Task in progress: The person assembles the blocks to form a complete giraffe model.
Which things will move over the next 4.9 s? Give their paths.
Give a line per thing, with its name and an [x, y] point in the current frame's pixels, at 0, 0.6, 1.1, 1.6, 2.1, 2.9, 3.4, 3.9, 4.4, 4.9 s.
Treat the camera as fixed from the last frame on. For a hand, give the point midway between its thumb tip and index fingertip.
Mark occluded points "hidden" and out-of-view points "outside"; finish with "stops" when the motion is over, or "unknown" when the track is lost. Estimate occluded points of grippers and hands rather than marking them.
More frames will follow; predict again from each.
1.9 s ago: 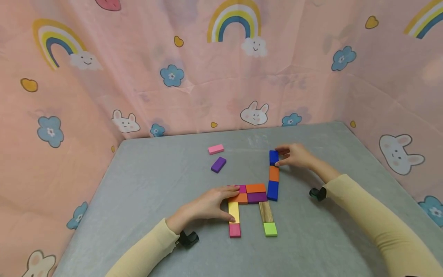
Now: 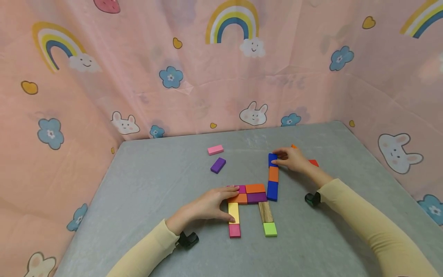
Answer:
purple rectangular block: [218, 165] [218, 165] [218, 165] [218, 165] [218, 165] [217, 166] [217, 166] [218, 165] [220, 167] [233, 162]
right hand: [278, 157] [279, 156] [279, 156] [277, 150] [243, 144] [226, 159] [226, 160] [225, 162] [230, 163] [241, 158]

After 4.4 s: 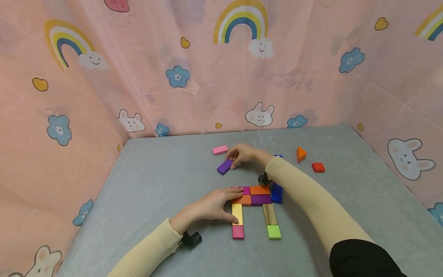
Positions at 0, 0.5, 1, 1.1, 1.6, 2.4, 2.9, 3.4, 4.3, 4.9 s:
purple rectangular block: [225, 167] [238, 163] [238, 163] [238, 163] [238, 162] [238, 164] [260, 149] [277, 145] [277, 149] [277, 149]
right hand: [235, 164] [247, 159] [247, 157] [246, 158] [243, 162] [245, 162] [266, 148] [282, 144] stops

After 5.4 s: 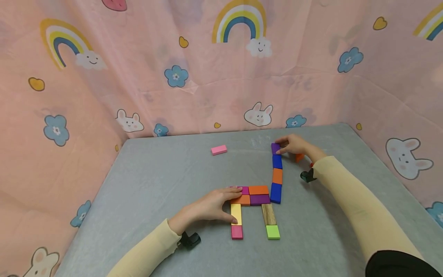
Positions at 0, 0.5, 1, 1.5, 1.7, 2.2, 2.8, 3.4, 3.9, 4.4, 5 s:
small red square block: [311, 165] [311, 165] [311, 165] [311, 165] [311, 165] [317, 166] [316, 159] [295, 137] [281, 136] [277, 139] [275, 141]
right hand: [281, 147] [281, 148] [290, 141] [317, 153] [321, 159] [321, 167] [320, 159] [299, 138] [286, 136] [282, 138] [282, 138]

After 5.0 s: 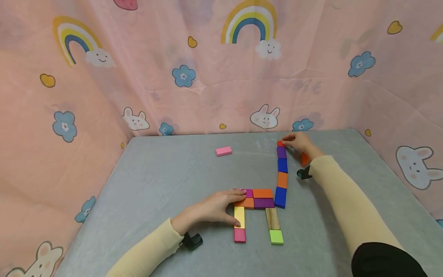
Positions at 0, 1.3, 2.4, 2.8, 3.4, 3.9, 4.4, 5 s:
orange triangular block: [305, 159] [305, 159] [306, 157] [304, 158] [302, 152] [297, 145] [294, 146] [294, 146]
right hand: [288, 141] [301, 137] [311, 158] [311, 158] [311, 151] [306, 143] [303, 145] [303, 146]

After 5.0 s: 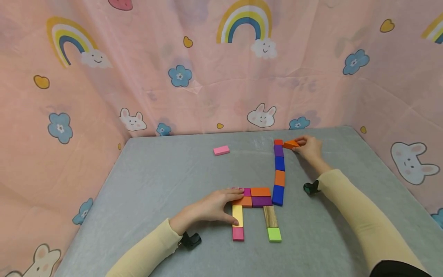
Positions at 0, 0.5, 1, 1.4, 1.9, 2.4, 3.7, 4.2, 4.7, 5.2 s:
light pink rectangular block: [221, 150] [221, 150] [221, 150] [221, 150] [221, 150] [221, 150] [221, 150] [221, 150] [222, 165] [219, 191]
right hand: [300, 144] [300, 144] [300, 143] [297, 159] [283, 177] stops

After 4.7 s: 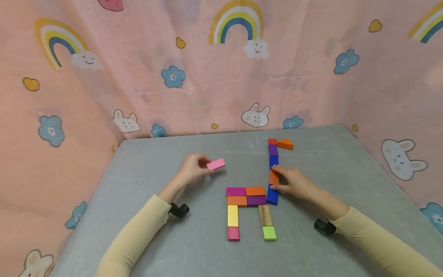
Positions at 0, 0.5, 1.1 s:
light pink rectangular block: [216, 165] [214, 192] [216, 195]
left hand: [218, 166] [216, 194] [218, 198]

